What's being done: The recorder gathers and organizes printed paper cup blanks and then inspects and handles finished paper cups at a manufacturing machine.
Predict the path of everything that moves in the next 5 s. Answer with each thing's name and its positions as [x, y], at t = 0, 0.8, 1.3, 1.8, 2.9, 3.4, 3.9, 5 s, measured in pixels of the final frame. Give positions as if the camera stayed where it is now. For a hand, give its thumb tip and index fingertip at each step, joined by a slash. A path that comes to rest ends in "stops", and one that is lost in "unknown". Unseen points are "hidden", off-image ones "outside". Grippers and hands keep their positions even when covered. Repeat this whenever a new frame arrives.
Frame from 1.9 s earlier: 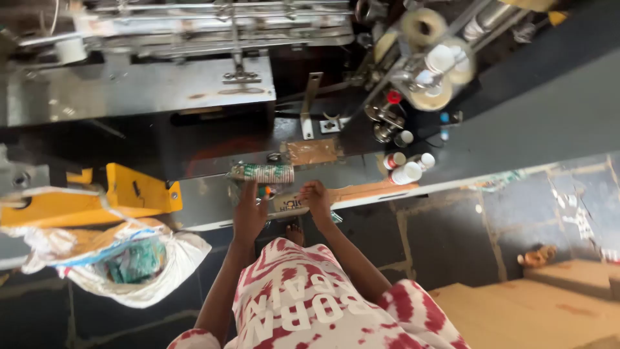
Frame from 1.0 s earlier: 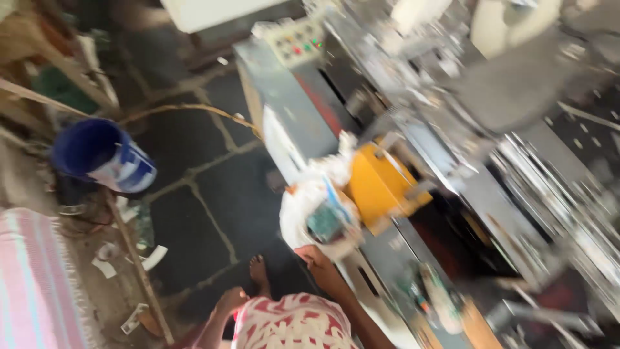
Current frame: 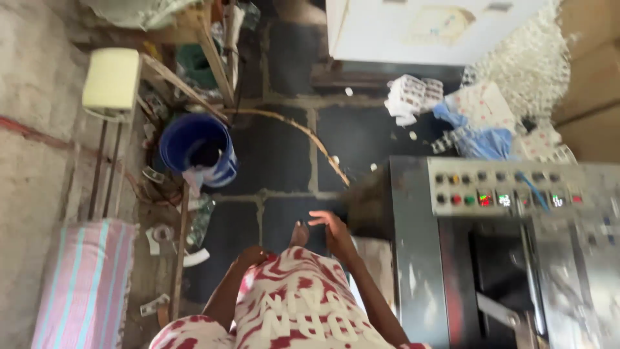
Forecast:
left hand: [270, 256]/[265, 256] [294, 116]/[295, 118] [306, 102]/[304, 103] [325, 96]/[323, 96] [407, 54]/[407, 56] [387, 70]/[385, 65] [395, 86]/[400, 79] [420, 93]/[415, 92]
right hand: [326, 221]/[314, 213] [367, 96]/[366, 85] [378, 51]/[371, 34] [410, 63]/[404, 58] [415, 139]/[415, 141] [411, 109]/[406, 122] [409, 106]/[408, 116] [417, 101]/[418, 109]

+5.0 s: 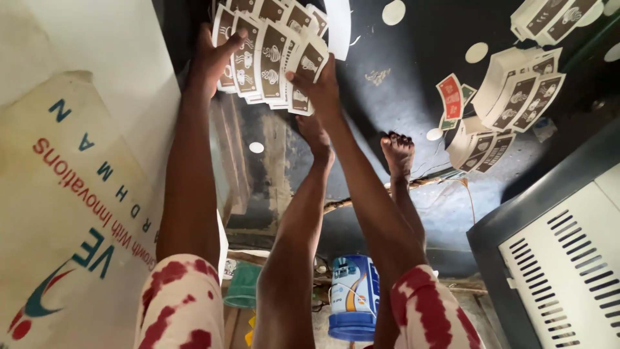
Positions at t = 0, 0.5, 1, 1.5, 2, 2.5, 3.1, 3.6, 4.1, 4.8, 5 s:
fanned bundle of brown printed cup blanks: [271, 53] [269, 56] [281, 71] [298, 96] [314, 139] outside outside outside outside outside outside
left hand: [245, 35]/[231, 26] [245, 37]/[232, 25] [260, 51]/[230, 23] [281, 87]/[258, 61] [291, 141]/[259, 114] outside outside outside outside outside outside
right hand: [287, 73]/[310, 48] [284, 74]/[313, 47] [296, 84]/[300, 64] [320, 104]/[320, 83] [345, 146]/[344, 123] outside outside outside outside outside outside

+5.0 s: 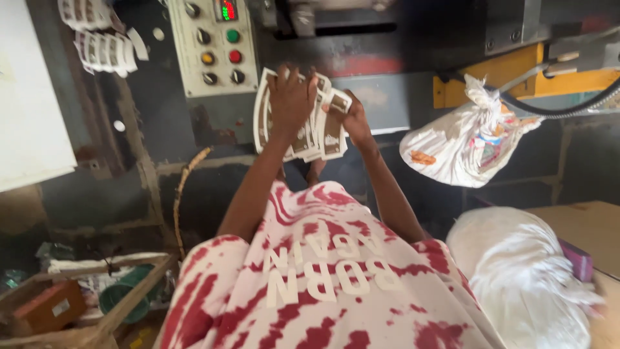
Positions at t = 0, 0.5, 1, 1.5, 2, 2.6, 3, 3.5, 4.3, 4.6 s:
fanned bundle of brown printed cup blanks: [304, 118] [299, 121] [296, 120] [288, 114] [297, 122] [280, 122] [274, 131] [249, 142] stops
stack of brown printed cup blanks: hidden hidden hidden [337, 195] [376, 117] stops
second stack of brown printed cup blanks: hidden hidden hidden hidden hidden hidden hidden [291, 144] [344, 150] [304, 174]
left hand: [315, 79]/[311, 66] [328, 70]/[321, 79] [325, 68]/[318, 77] [323, 75]/[314, 84] [292, 73]/[281, 63] [275, 121]/[251, 102] [261, 125]/[254, 111] [276, 145]/[263, 127] [237, 116]/[236, 110] [279, 157]/[276, 153]
right hand: [324, 108]/[328, 97] [331, 113]/[333, 107] [325, 119]/[343, 110] [349, 196]/[354, 177] [383, 136]/[372, 142] [297, 135]/[314, 116] [290, 133]/[308, 120] [309, 147]/[300, 127] [349, 151]/[359, 135] [304, 183]/[315, 158]

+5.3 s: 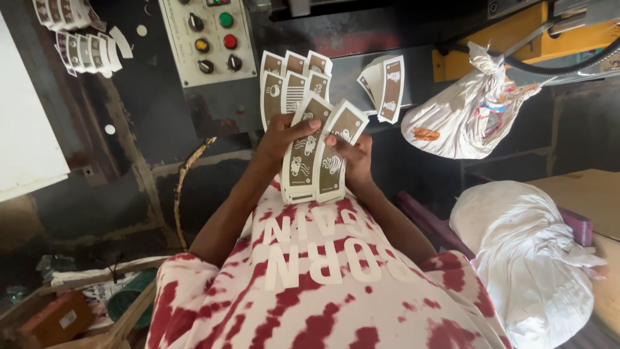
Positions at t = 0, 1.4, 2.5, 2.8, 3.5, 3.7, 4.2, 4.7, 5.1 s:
stack of brown printed cup blanks: [385, 86] [385, 86] [385, 86] [385, 86] [385, 86] [385, 86] [385, 86] [385, 86] [392, 99]
second stack of brown printed cup blanks: [320, 150] [332, 106] [304, 113] [301, 102] [300, 93] [297, 102] [341, 94] [401, 84] [396, 101]
left hand: [315, 124]/[319, 129] [313, 154]/[300, 100] [282, 121]/[273, 87] [272, 120]/[273, 86] [277, 114]/[266, 71] [281, 115]/[263, 80] [322, 86]/[313, 51] [407, 59]/[402, 54] [409, 84]/[400, 78]
right hand: [325, 140]/[323, 138] [347, 127]/[406, 60] [321, 120]/[329, 86] [316, 126]/[337, 64] [317, 115]/[332, 75] [320, 118]/[332, 82] [356, 124]/[369, 100] [401, 113]/[404, 105] [405, 123]/[388, 121]

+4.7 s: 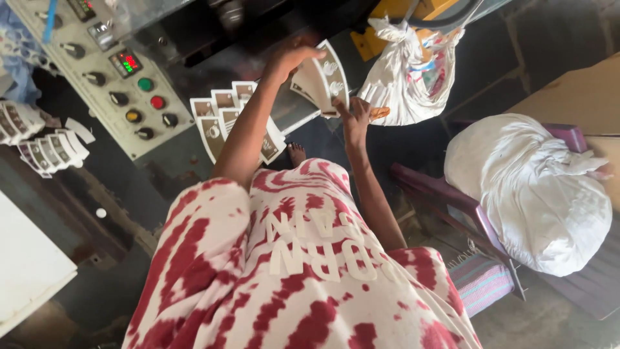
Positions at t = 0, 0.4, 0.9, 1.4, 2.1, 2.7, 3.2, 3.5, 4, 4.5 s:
stack of brown printed cup blanks: [308, 85] [320, 97] [297, 123] [227, 135] [218, 145] [222, 149] [212, 152] [221, 150] [334, 97] [336, 90]
second stack of brown printed cup blanks: [327, 78] [329, 96] hidden hidden hidden hidden hidden hidden hidden hidden
left hand: [322, 53]/[317, 49] [334, 75]/[326, 72] [292, 145]/[298, 78] [246, 156]/[213, 111] [238, 163]/[187, 128] [234, 166]/[215, 117] [230, 169]/[195, 130] [239, 168]/[196, 131] [328, 68]/[317, 69] [197, 131]/[167, 124]
right hand: [339, 104]/[339, 95] [343, 114]/[329, 117] [309, 141]/[306, 86] [260, 154]/[238, 98] [258, 158]/[262, 100] [263, 160]/[247, 106] [253, 158]/[245, 111] [259, 155]/[253, 109] [334, 108]/[325, 110] [294, 149]/[291, 137]

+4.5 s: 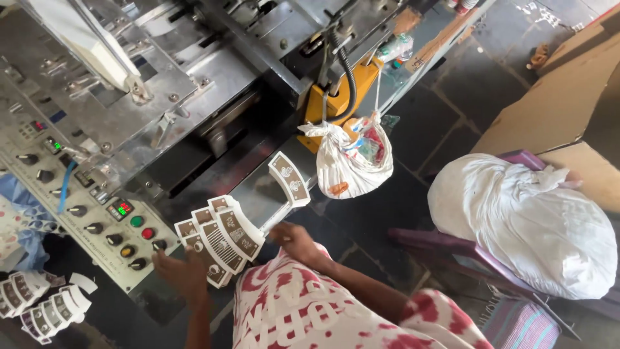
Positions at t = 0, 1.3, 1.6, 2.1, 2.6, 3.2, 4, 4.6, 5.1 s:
third stack of brown printed cup blanks: hidden [221, 247] [214, 247] [185, 263] [236, 265] [236, 257] [230, 234] [219, 244] [219, 248]
left hand: [187, 247]/[161, 248] [216, 258]/[208, 246] [211, 261]/[207, 252] [174, 257]/[165, 249] [208, 259]/[212, 246] [198, 237]/[204, 234] [244, 267]/[225, 240] [217, 266]/[186, 246] [211, 271]/[192, 253]
right hand: [275, 239]/[270, 230] [231, 249]/[222, 232] [231, 249]/[226, 238] [244, 206]/[245, 199] [230, 264]/[209, 225] [222, 241]/[219, 223] [220, 238]/[227, 191] [239, 255]/[227, 219] [241, 250]/[230, 220]

